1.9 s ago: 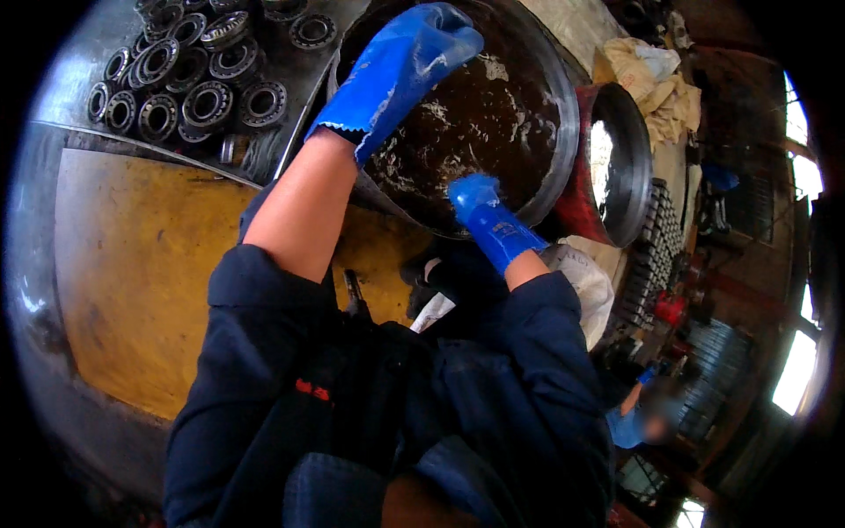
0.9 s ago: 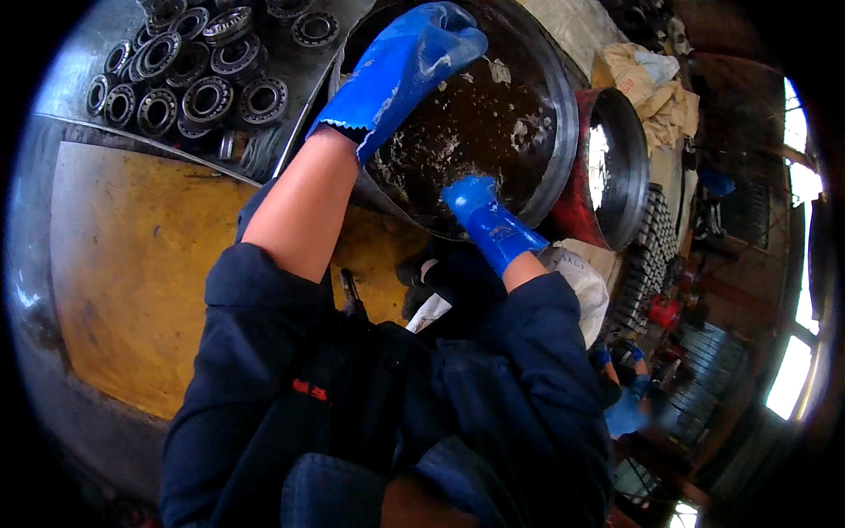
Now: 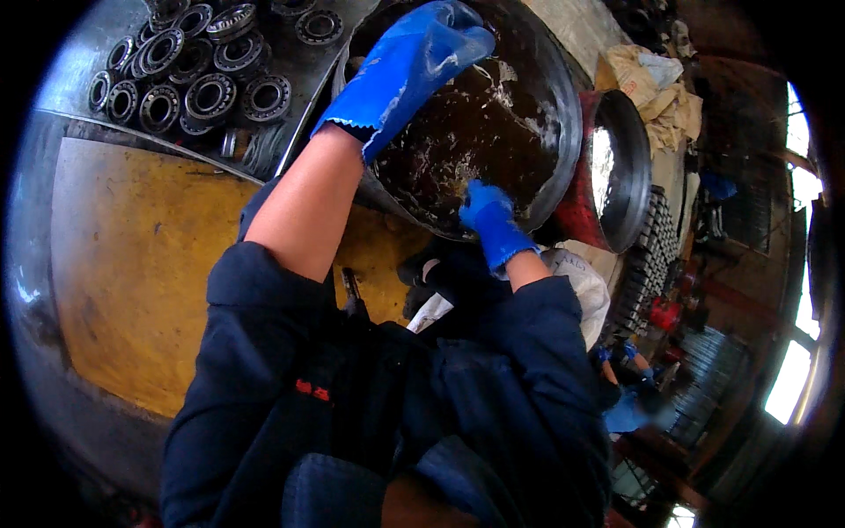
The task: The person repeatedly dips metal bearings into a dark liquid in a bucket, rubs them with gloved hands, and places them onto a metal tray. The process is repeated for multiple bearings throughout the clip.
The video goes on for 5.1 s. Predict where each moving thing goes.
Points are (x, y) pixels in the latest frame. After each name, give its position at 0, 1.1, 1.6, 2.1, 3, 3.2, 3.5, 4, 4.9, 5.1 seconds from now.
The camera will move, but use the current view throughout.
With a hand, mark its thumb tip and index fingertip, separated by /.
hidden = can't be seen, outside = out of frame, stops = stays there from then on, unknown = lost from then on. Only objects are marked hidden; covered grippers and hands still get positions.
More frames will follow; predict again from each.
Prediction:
left hand: (492, 43)/(483, 26) (498, 44)/(486, 28) (505, 44)/(490, 27) (511, 43)/(498, 33) (497, 43)/(486, 28) (496, 41)/(484, 29) (507, 41)/(495, 32) (505, 37)/(491, 30) (484, 27)/(476, 13) (475, 23)/(464, 9)
right hand: (469, 204)/(471, 195) (465, 205)/(466, 193) (460, 206)/(464, 189) (467, 207)/(463, 193) (464, 201)/(465, 194) (469, 198)/(470, 192) (463, 198)/(465, 190) (452, 190)/(458, 180) (459, 196)/(464, 188) (461, 196)/(461, 191)

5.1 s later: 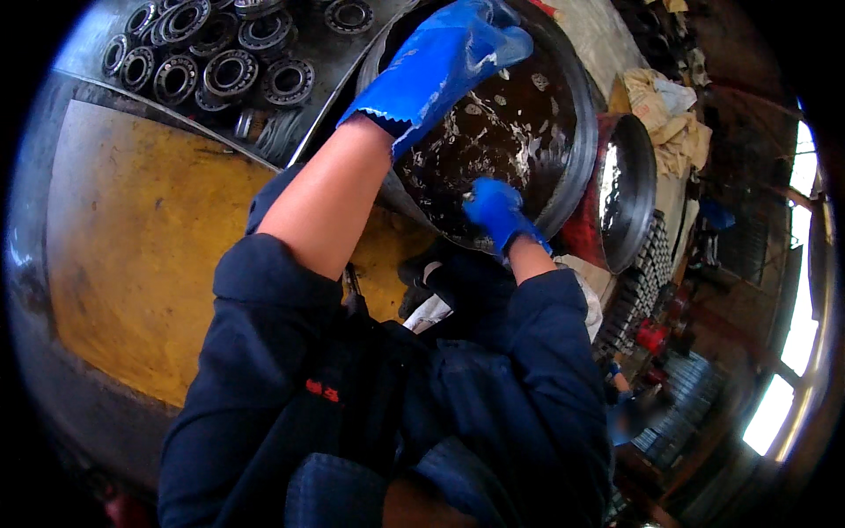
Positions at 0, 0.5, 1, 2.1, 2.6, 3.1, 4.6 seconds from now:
steel roller bearing: (470, 197) (478, 206) (488, 202) (475, 209) (486, 216) (478, 211) (527, 177)
left hand: (529, 44)/(517, 27) (543, 58)/(534, 40) (555, 56)/(543, 39) (542, 42)/(535, 41) (557, 51)/(554, 50) (550, 45)/(544, 42) (509, 109)/(495, 95)
right hand: (473, 203)/(473, 198) (478, 214)/(482, 205) (484, 215)/(486, 210) (477, 197)/(470, 200) (485, 210)/(486, 206) (476, 207)/(474, 197) (540, 195)/(532, 187)

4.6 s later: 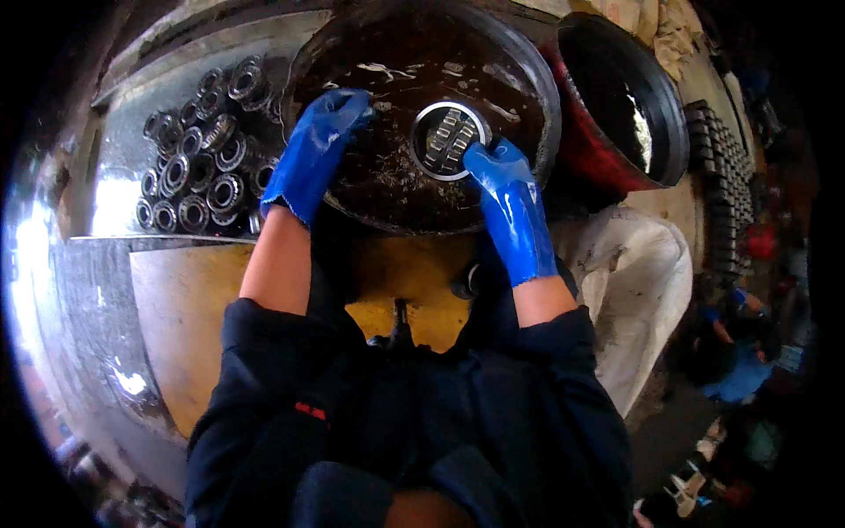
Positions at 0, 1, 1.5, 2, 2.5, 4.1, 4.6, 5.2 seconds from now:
steel roller bearing: (449, 140) (441, 129) (445, 128) (420, 140) (428, 134) (502, 141) (483, 149) (478, 153)
left hand: (363, 104)/(362, 99) (400, 117)/(414, 118) (409, 121)/(423, 118) (387, 95)/(416, 103) (386, 92)/(413, 95) (419, 120)/(423, 100) (422, 111)/(442, 116) (425, 139)/(443, 127)
right hand: (468, 148)/(468, 145) (469, 135)/(468, 119) (473, 132)/(464, 125) (459, 139)/(449, 131) (458, 123)/(447, 115) (425, 161)/(424, 133) (434, 151)/(430, 124) (424, 171)/(423, 142)

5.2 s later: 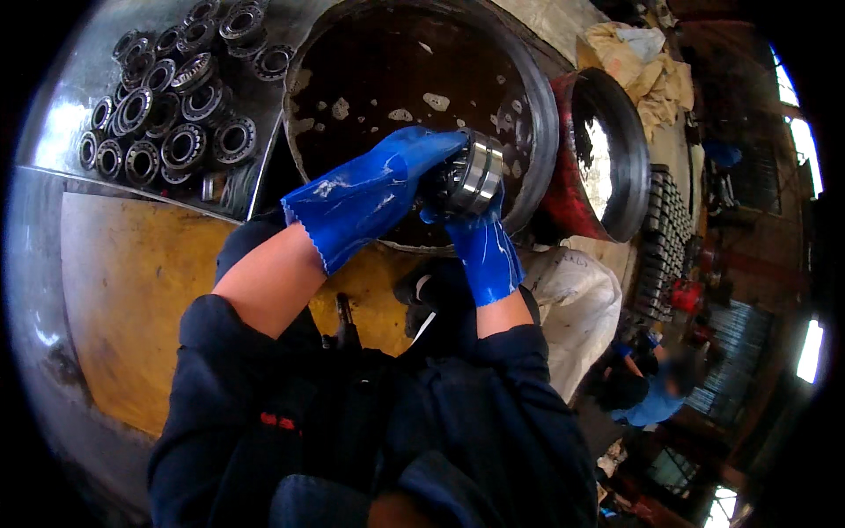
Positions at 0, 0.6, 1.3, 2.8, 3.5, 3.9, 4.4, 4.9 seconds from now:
steel roller bearing: (469, 174) (468, 171) (429, 167) (281, 32) stops
steel roller bearing: hidden hidden hidden hidden hidden hidden (440, 68) (428, 134)
left hand: (454, 164)/(470, 154) (472, 145)/(467, 151) (457, 161)/(459, 165) (331, 128)/(338, 113) (327, 127)/(339, 109) (320, 136)/(331, 114) (319, 133)/(328, 112) (346, 119)/(347, 99)
right hand: (423, 184)/(429, 154) (457, 156)/(446, 141) (490, 155)/(471, 157) (493, 105)/(494, 107) (427, 54)/(441, 40) (425, 45)/(430, 39) (446, 71)/(447, 75) (420, 147)/(422, 146)

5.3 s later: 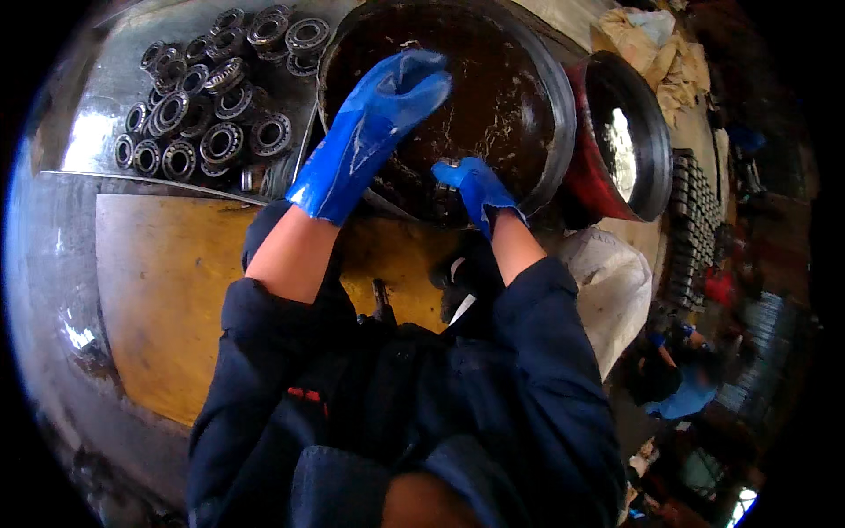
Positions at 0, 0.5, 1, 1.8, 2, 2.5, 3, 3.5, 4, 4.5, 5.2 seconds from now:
steel roller bearing: (448, 173) (452, 187) (456, 181) (456, 178) (467, 183) (461, 180) (478, 185) (473, 187) (469, 194) (473, 195) hidden
left hand: (447, 83)/(446, 64) (448, 65)/(457, 53) (438, 47)/(458, 43) (402, 52)/(451, 45) (416, 51)/(462, 43) (429, 53)/(455, 48) (434, 32)/(453, 35) (411, 30)/(442, 29) (391, 35)/(437, 27) (399, 30)/(440, 29) (391, 35)/(440, 30)
right hand: (440, 171)/(444, 168) (439, 192)/(448, 183) (444, 179)/(450, 183) (449, 186)/(453, 177) (457, 188)/(460, 181) (458, 194)/(467, 179) (468, 188)/(470, 180) (461, 187)/(465, 181) (467, 181)/(469, 181) (466, 181)/(466, 176) (472, 194)/(472, 187)

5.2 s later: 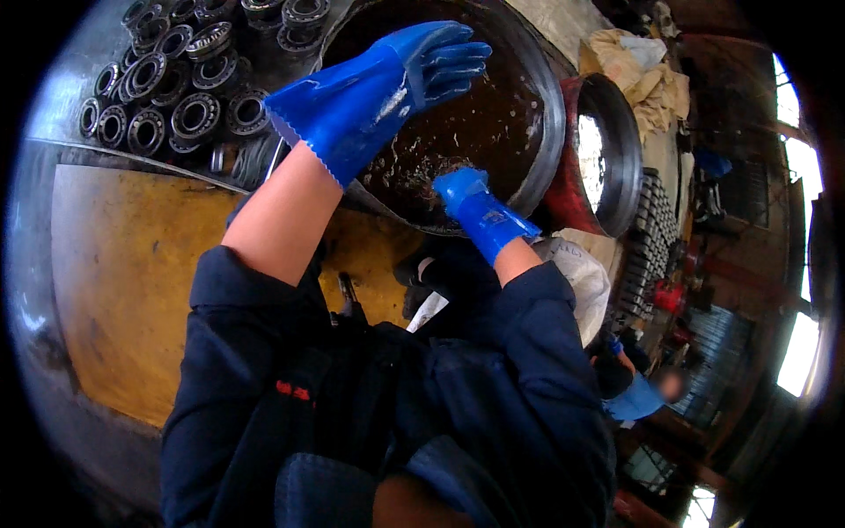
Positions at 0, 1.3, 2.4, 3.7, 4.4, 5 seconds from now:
right hand: (452, 196)/(452, 189) (455, 187)/(456, 179) (450, 185)/(453, 179) (456, 188)/(458, 180) (448, 185)/(448, 173) (443, 184)/(444, 176)

